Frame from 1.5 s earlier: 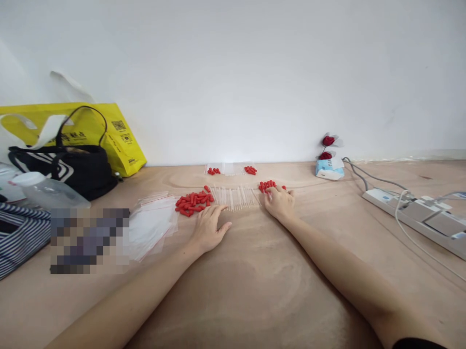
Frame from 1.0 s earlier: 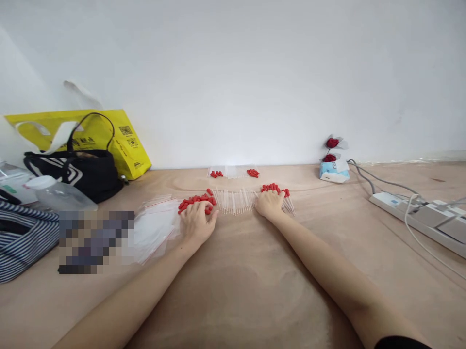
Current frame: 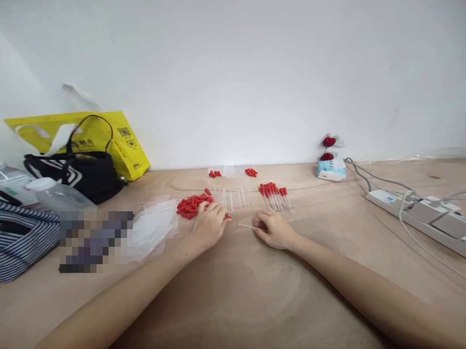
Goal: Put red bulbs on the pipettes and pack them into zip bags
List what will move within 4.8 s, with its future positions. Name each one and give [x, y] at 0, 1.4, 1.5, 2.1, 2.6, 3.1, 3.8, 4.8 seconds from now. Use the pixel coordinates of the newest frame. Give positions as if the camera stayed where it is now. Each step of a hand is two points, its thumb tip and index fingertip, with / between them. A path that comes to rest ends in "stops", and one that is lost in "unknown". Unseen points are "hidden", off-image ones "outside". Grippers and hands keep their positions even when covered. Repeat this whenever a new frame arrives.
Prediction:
red rubber bulb: [227, 217] [227, 222] [227, 223] [230, 228] [230, 228] [230, 225] [236, 206] [253, 190]
clear glass pipette: [248, 227] [241, 223] [242, 223] [242, 227] [242, 227] [244, 224] [248, 214] [257, 198]
left hand: [229, 217]/[228, 219] [233, 223]/[235, 225] [234, 224]/[234, 226] [236, 228]/[236, 231] [237, 229]/[236, 231] [235, 230]/[236, 227] [228, 220]/[229, 208] [225, 218]/[225, 220]
right hand: [256, 230]/[258, 230] [247, 226]/[243, 228] [247, 225]/[243, 228] [247, 226]/[243, 229] [245, 226]/[241, 229] [246, 225]/[242, 226] [253, 218]/[248, 215] [254, 195]/[256, 197]

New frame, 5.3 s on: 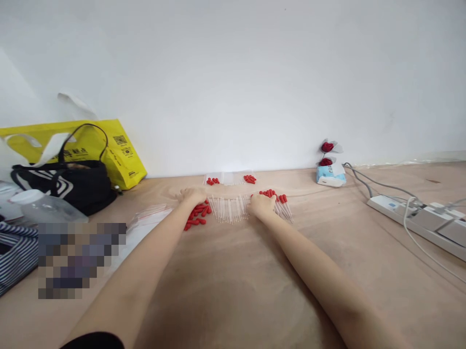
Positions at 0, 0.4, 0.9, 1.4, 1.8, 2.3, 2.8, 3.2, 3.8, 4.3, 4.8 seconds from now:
red rubber bulb: hidden hidden [221, 236] [220, 240] [224, 233] [224, 236] [226, 243] [227, 243] [226, 244] [230, 233] [257, 197]
clear glass pipette: hidden [250, 207] [252, 222] [248, 227] [239, 233] [238, 237] [239, 241] [240, 242] [240, 241] [245, 233] [261, 208]
right hand: [252, 206]/[252, 207] [252, 205]/[253, 207] [261, 227]/[253, 221] [257, 233]/[248, 231] [251, 239]/[239, 233] [243, 242]/[235, 239] [245, 243]/[237, 244] [244, 243]/[237, 244] [244, 243]/[237, 243] [251, 237]/[243, 232] [260, 202]/[261, 203]

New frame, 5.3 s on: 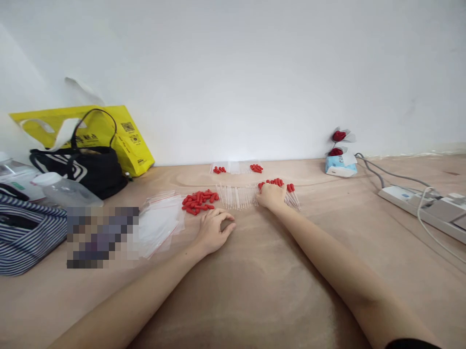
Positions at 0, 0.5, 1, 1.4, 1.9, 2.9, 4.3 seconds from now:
red rubber bulb: hidden [210, 197] [222, 202] [232, 225] [232, 218] [232, 224] [232, 216]
clear glass pipette: hidden [256, 197] [252, 222] [251, 224] [250, 213] [245, 222] [247, 218]
left hand: [233, 225]/[234, 223] [213, 198]/[210, 198] [217, 201]/[216, 202] [235, 228]/[236, 219] [233, 220]/[234, 221] [236, 223]/[236, 226] [233, 217]/[236, 211]
right hand: [262, 194]/[263, 196] [262, 194]/[260, 196] [261, 221]/[264, 222] [254, 227]/[259, 221] [256, 215]/[254, 216] [252, 224]/[248, 227] [252, 220]/[253, 220]

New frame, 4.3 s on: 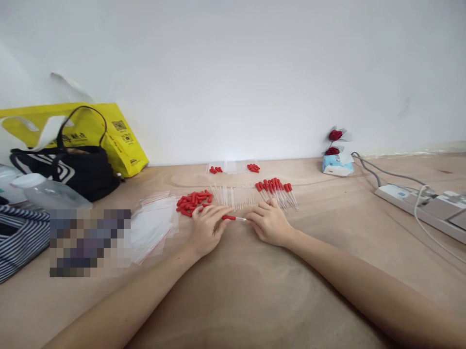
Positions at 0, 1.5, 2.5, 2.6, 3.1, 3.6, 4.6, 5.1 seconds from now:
red rubber bulb: hidden [216, 208] [231, 224] [231, 220] [232, 219] [229, 221] [231, 228] [250, 194]
clear glass pipette: hidden [250, 197] [249, 218] [247, 218] [245, 220] [242, 223] [246, 227] [258, 204]
left hand: [229, 219]/[233, 212] [216, 209]/[221, 209] [233, 224]/[234, 225] [232, 222]/[234, 224] [231, 221]/[235, 224] [233, 222]/[235, 224] [239, 230]/[238, 228] [223, 218]/[222, 207]
right hand: [249, 221]/[250, 222] [253, 193]/[254, 193] [258, 221]/[252, 221] [256, 221]/[251, 221] [253, 224]/[249, 224] [252, 227]/[247, 228] [251, 227]/[246, 228] [261, 206]/[258, 199]

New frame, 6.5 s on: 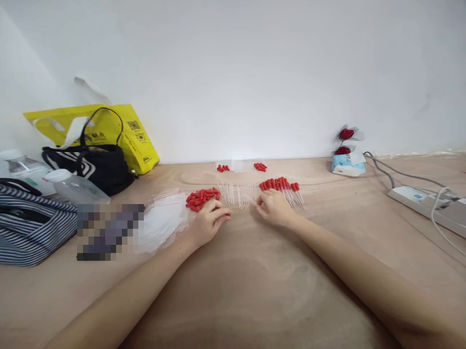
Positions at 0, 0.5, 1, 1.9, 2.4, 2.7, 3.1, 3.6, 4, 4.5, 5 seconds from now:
red rubber bulb: [223, 215] [235, 223] [236, 213] [237, 221] [233, 221] [233, 216] [232, 216] [234, 216] [261, 180] [260, 182] hidden
clear glass pipette: [256, 203] [259, 219] [250, 215] [249, 221] [247, 220] [249, 218] [247, 216] [249, 217] [266, 190] [262, 194] hidden
left hand: [227, 214]/[231, 215] [239, 225]/[238, 219] [238, 216]/[238, 217] [241, 222]/[242, 224] [240, 222]/[242, 224] [236, 220]/[237, 216] [238, 218]/[240, 219] [238, 217]/[239, 218] [231, 212]/[230, 203] [225, 209]/[225, 208] [221, 195]/[215, 197]
right hand: [258, 205]/[259, 207] [261, 227]/[266, 222] [255, 215]/[257, 218] [252, 221]/[252, 225] [247, 219]/[247, 223] [251, 218]/[250, 220] [254, 219]/[251, 220] [252, 218]/[253, 220] [267, 189]/[267, 188] [259, 190]/[260, 193] [258, 192]/[259, 194]

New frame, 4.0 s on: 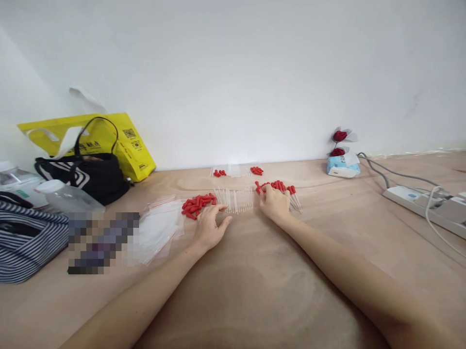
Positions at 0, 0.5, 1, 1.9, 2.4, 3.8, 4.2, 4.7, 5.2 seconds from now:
red rubber bulb: hidden hidden [213, 199] [224, 225] [229, 222] [234, 230] [236, 231] [236, 229] [243, 197]
clear glass pipette: hidden hidden [251, 201] [252, 202] [244, 221] [246, 230] [247, 230] [247, 228] [255, 206]
left hand: [228, 218]/[227, 209] [222, 215]/[222, 214] [218, 201]/[212, 203] [227, 228]/[227, 228] [231, 222]/[234, 221] [237, 231]/[239, 234] [239, 231]/[241, 235] [238, 230]/[241, 232] [230, 222]/[229, 206]
right hand: [264, 194]/[264, 193] [256, 195]/[257, 198] [255, 196]/[256, 199] [259, 198]/[259, 199] [257, 226]/[248, 222] [256, 230]/[251, 231] [252, 230]/[250, 233] [250, 228]/[248, 231] [257, 209]/[258, 213]

